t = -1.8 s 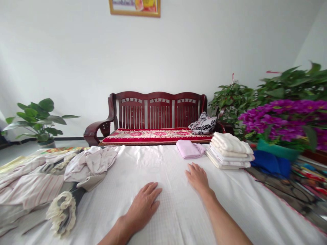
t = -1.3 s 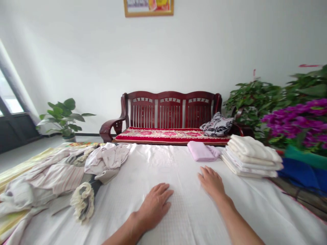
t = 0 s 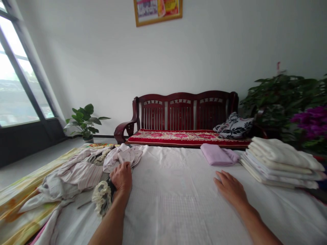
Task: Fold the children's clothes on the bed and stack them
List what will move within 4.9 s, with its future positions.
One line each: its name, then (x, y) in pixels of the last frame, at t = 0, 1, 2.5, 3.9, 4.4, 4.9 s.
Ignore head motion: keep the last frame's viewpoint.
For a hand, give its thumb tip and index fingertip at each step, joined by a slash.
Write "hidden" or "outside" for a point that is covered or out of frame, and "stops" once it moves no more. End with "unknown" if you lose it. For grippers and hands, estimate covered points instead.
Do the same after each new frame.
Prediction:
white patterned children's pants: (123, 157) (160, 184) (170, 197) (177, 200) stops
left hand: (129, 164)/(130, 164) (161, 180)/(165, 177) (165, 185)/(170, 184) (156, 172)/(156, 173) (156, 173)/(155, 173) (155, 174)/(152, 172)
right hand: (217, 178)/(216, 173) (218, 179)/(213, 174) (191, 182)/(190, 175) (193, 178)/(192, 183) stops

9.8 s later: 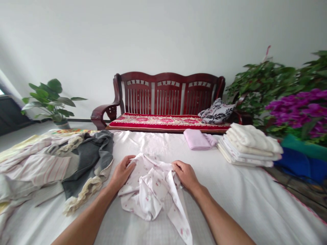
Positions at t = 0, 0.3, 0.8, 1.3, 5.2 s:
white patterned children's pants: (153, 187) (153, 187) (153, 188) (152, 187) (164, 174)
left hand: (137, 163)/(136, 158) (137, 166)/(136, 157) (135, 169)/(135, 156) (140, 168)/(149, 155) (109, 163)/(105, 163)
right hand: (174, 164)/(171, 168) (174, 164)/(171, 168) (174, 165)/(172, 169) (151, 169)/(147, 152) unknown

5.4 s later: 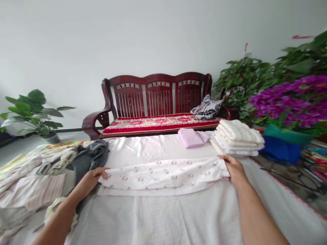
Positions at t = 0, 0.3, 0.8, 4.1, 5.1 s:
white patterned children's pants: (165, 176) (164, 177) (164, 176) (168, 178) (167, 166)
left hand: (107, 177)/(104, 179) (107, 177)/(107, 178) (103, 181)/(103, 185) (108, 169)/(108, 164) (120, 172)/(122, 167)

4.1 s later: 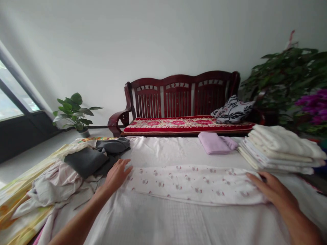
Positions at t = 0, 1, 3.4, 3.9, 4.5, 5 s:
white patterned children's pants: (188, 184) (186, 170) (183, 171) (184, 171) (178, 171) (177, 171)
left hand: (130, 166)/(130, 161) (140, 170)/(141, 166) (141, 178)/(143, 179) (144, 174)/(141, 181) (131, 169)/(127, 171) (128, 168)/(127, 162)
right hand: (248, 172)/(253, 175) (250, 166)/(249, 164) unknown

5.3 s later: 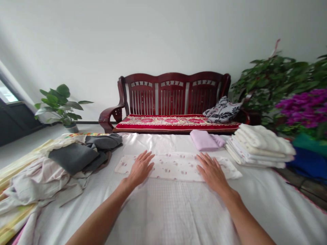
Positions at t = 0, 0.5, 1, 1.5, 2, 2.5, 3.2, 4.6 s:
left hand: (152, 163)/(154, 156) (155, 168)/(155, 157) (150, 167)/(149, 157) (170, 154)/(169, 152) (175, 163)/(174, 165) (184, 156)/(182, 161) (181, 152)/(186, 146) (122, 158)/(119, 160)
right hand: (200, 166)/(197, 157) (209, 165)/(209, 158) (182, 164)/(181, 156) (195, 161)/(192, 153) (190, 162)/(186, 156) (190, 161)/(187, 163) (191, 164)/(186, 163) (189, 163)/(187, 156)

